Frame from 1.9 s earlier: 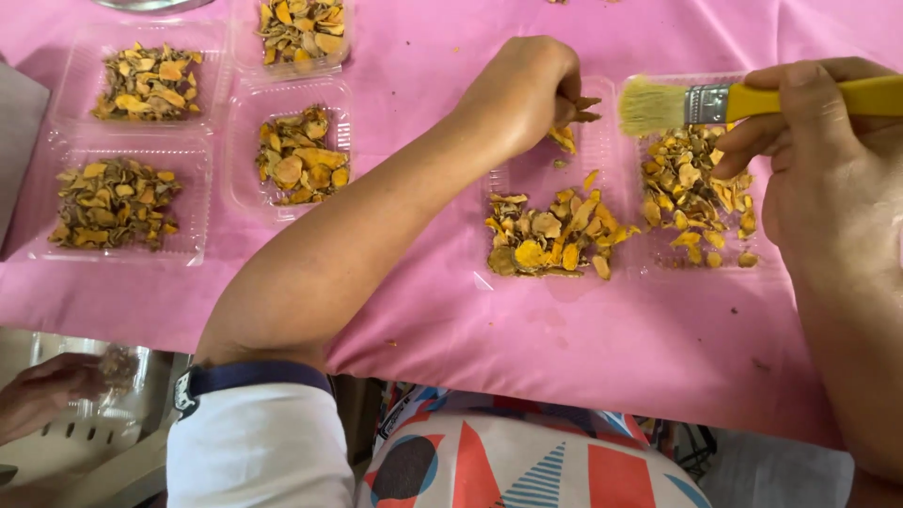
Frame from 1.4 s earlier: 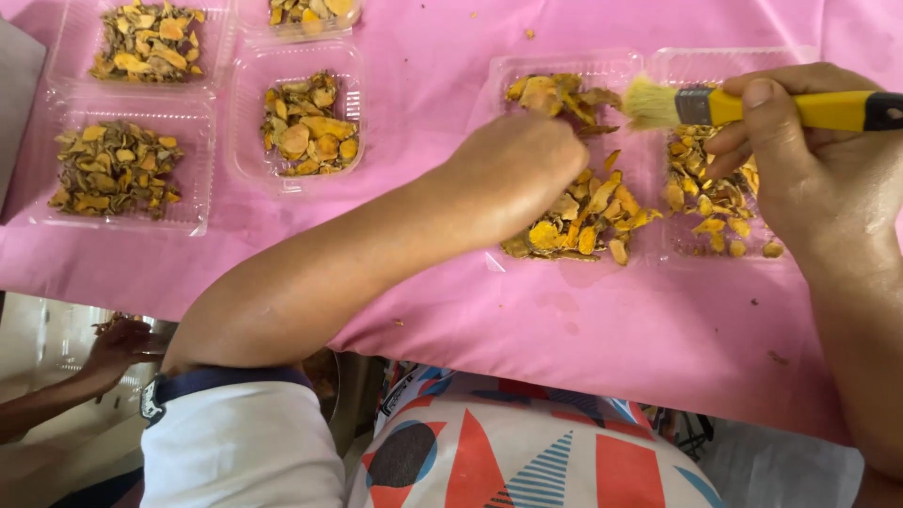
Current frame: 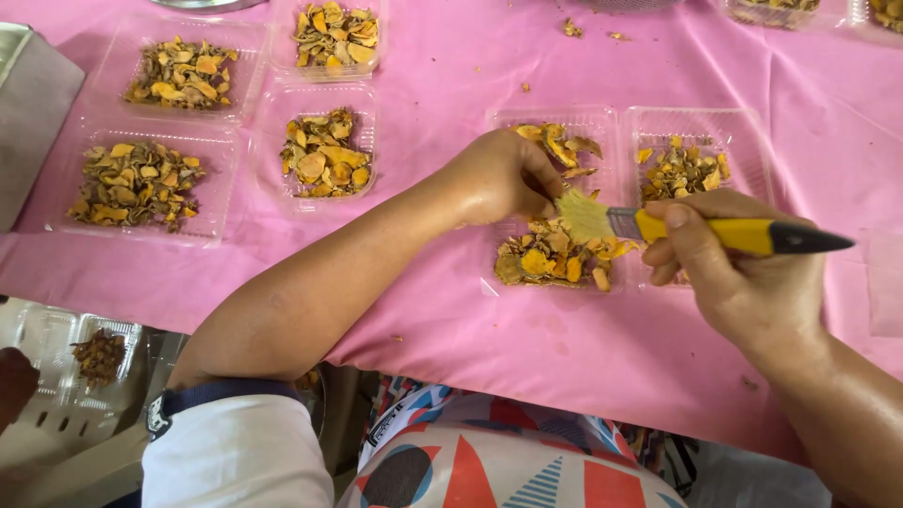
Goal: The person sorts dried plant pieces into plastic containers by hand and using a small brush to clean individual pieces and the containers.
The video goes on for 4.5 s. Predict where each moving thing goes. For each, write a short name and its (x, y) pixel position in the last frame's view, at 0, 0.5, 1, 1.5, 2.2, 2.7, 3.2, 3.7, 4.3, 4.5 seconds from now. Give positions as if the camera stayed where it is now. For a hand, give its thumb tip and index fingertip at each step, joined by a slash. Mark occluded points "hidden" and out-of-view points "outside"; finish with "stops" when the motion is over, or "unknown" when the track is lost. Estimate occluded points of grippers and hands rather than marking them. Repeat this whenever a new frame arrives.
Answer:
yellow-handled paintbrush: (698, 230) (707, 202) (720, 208) (726, 162) (751, 143) (732, 153) (723, 159) (727, 185) (696, 223) (710, 207)
small dried turmeric piece: (559, 206) (553, 197) (560, 174) (569, 180) hidden hidden hidden hidden hidden hidden
left hand: (551, 215)/(560, 202) (555, 193)/(558, 173) (549, 172)/(550, 156) (554, 180)/(558, 157) (537, 120)/(572, 116) (541, 204)/(543, 227) (518, 246)/(532, 258) (513, 214)/(536, 230) (551, 201)/(561, 190) (555, 187)/(557, 181)
right hand: (675, 209)/(651, 208) (697, 184)/(669, 183) (726, 194)/(695, 195) (747, 153)/(717, 150) (751, 120)/(728, 125) (715, 132)/(702, 136) (703, 140)/(690, 145) (715, 168)/(695, 163) (676, 202)/(653, 203) (703, 189)/(676, 191)

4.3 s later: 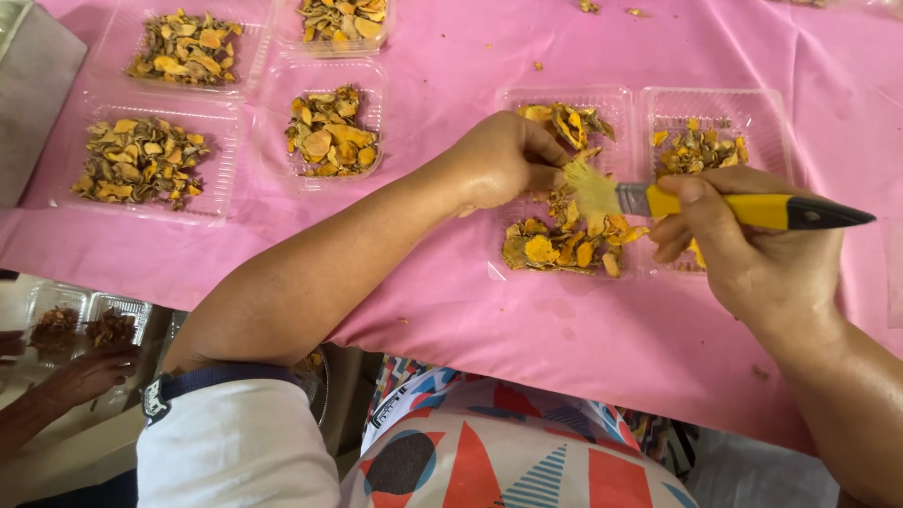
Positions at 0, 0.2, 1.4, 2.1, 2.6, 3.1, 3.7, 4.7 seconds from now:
yellow-handled paintbrush: (713, 206) (729, 189) (744, 190) (791, 121) (798, 123) (776, 132) (760, 140) (769, 139)
tan dried turmeric slice: (563, 175) (568, 162) (577, 160) (596, 87) hidden hidden hidden hidden
left hand: (561, 183)/(572, 173) (565, 169)/(567, 163) (569, 168)/(577, 169) (593, 98)/(603, 95) (572, 128)/(577, 134) (563, 213)/(570, 228) (590, 249)/(605, 252) (553, 221)/(582, 231)
right hand: (693, 183)/(669, 185) (723, 169)/(693, 172) (728, 172)/(708, 163) (844, 90)/(805, 107) (815, 91)/(779, 102) (783, 101)/(756, 114) (762, 108)/(736, 119) (775, 105)/(749, 113)

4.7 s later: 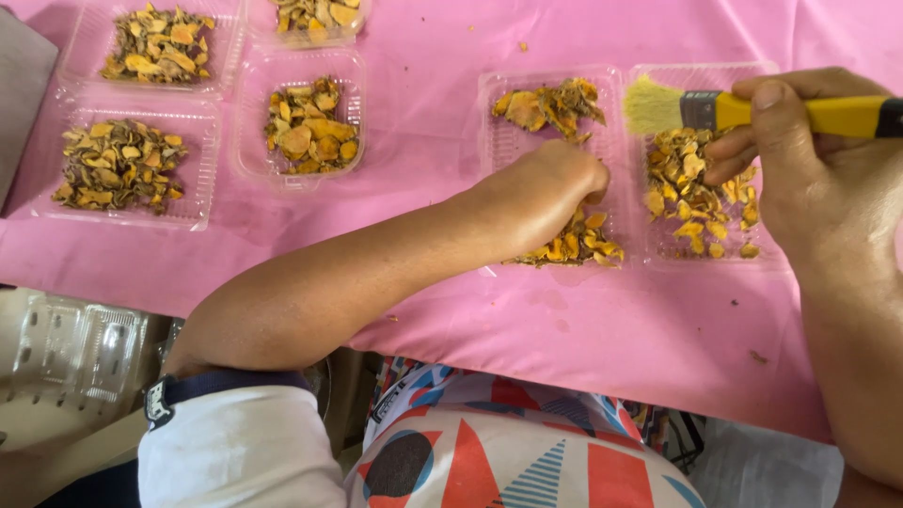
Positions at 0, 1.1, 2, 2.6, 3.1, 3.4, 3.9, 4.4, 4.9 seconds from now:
yellow-handled paintbrush: (762, 113) (738, 169) (753, 152) (716, 181) (775, 133) (771, 129) (749, 129) (737, 135) (735, 136)
long yellow turmeric slice: hidden (581, 173) (594, 184) (585, 147) (567, 124) (556, 108) (537, 82) stops
left hand: (541, 208)/(571, 217) (566, 163)/(579, 145) (579, 176)/(592, 161) (570, 143)/(577, 125) (525, 98)/(534, 99) (545, 100)/(540, 114) (565, 185)/(572, 190) (535, 202)/(542, 218) (500, 200)/(518, 206)
right hand: (767, 77)/(741, 85) (729, 141)/(703, 145) (782, 120)/(745, 128) (707, 145)/(683, 162) (767, 97)/(739, 110) (769, 94)/(738, 106) (737, 99)/(717, 113) (708, 111)/(699, 121) (709, 110)/(697, 121)

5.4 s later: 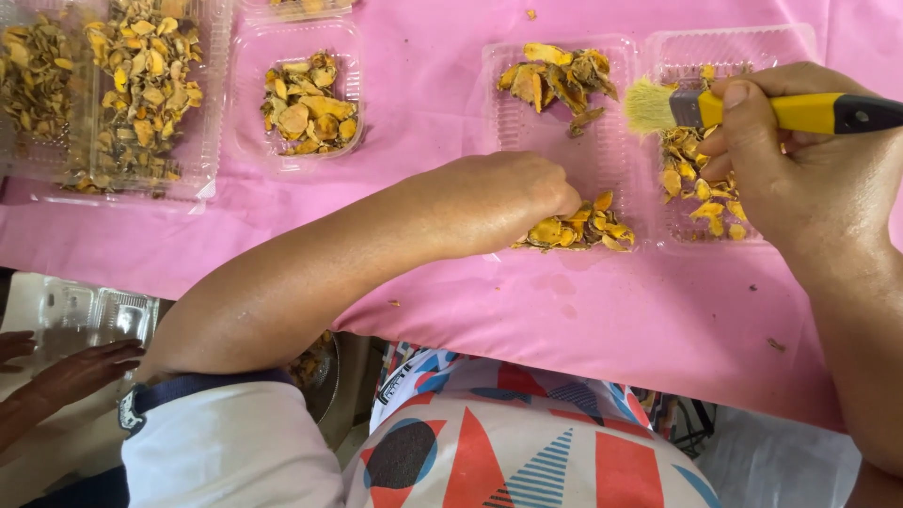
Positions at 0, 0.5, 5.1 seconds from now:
left hand: (503, 220)/(521, 229) (501, 216)/(517, 216) (574, 209)/(572, 220)

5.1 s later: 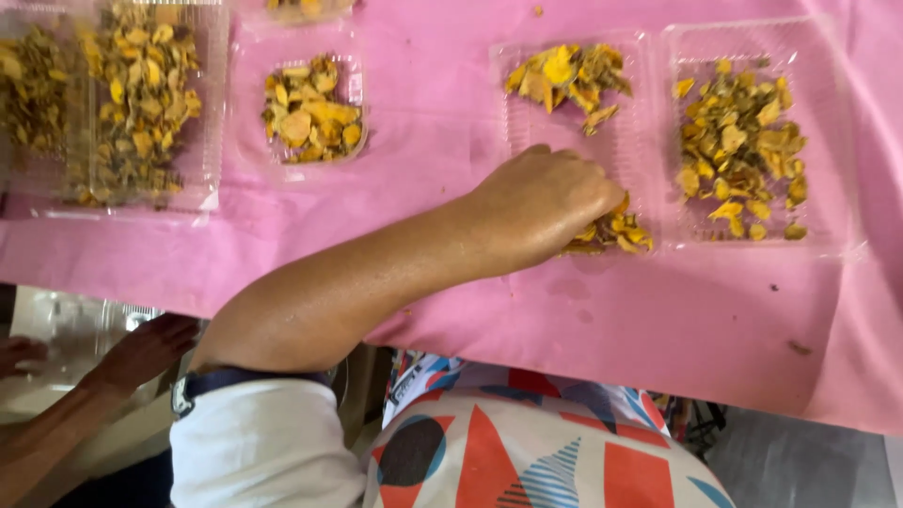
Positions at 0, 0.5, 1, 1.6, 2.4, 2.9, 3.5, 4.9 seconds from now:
yellow-handled paintbrush: hidden hidden (859, 233) (800, 184) (792, 206) (800, 199) (781, 207) (848, 139)
bunch of thin dried turmeric strips: hidden hidden hidden (601, 200) (606, 150) (605, 133) (599, 108) hidden
left hand: (590, 213)/(588, 224) (601, 209)/(589, 224) (564, 226)/(566, 246) (595, 204)/(616, 201) (610, 152)/(618, 121) (615, 139)/(621, 105) (611, 114)/(615, 71) (588, 87)/(601, 101)

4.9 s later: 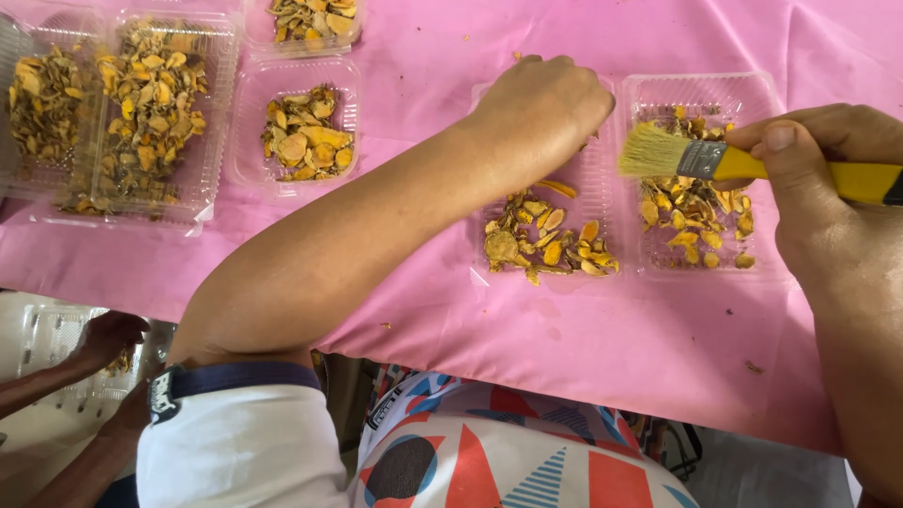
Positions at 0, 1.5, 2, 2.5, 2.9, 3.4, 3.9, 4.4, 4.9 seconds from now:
yellow-handled paintbrush: (759, 167) (764, 159) (752, 161) (738, 173) (727, 199) (729, 199) (767, 201) (734, 202) (751, 169)
small dark dried turmeric sliver: hidden hidden hidden hidden hidden (571, 161) (577, 178) (578, 159) (551, 90)
left hand: (554, 123)/(565, 135) (541, 111)/(549, 102) (504, 192)/(513, 210) (490, 228)/(508, 225) (555, 197)/(564, 188) (563, 163)/(561, 148) (579, 176)/(568, 167) (582, 161)/(571, 145) (550, 92)/(549, 87)
right hand: (772, 117)/(743, 131) (770, 123)/(751, 129) (763, 124)/(744, 143) (738, 145)/(723, 162) (744, 165)/(718, 180) (737, 159)/(726, 187) (857, 198)/(810, 213) (723, 174)/(705, 201) (766, 129)/(746, 139)

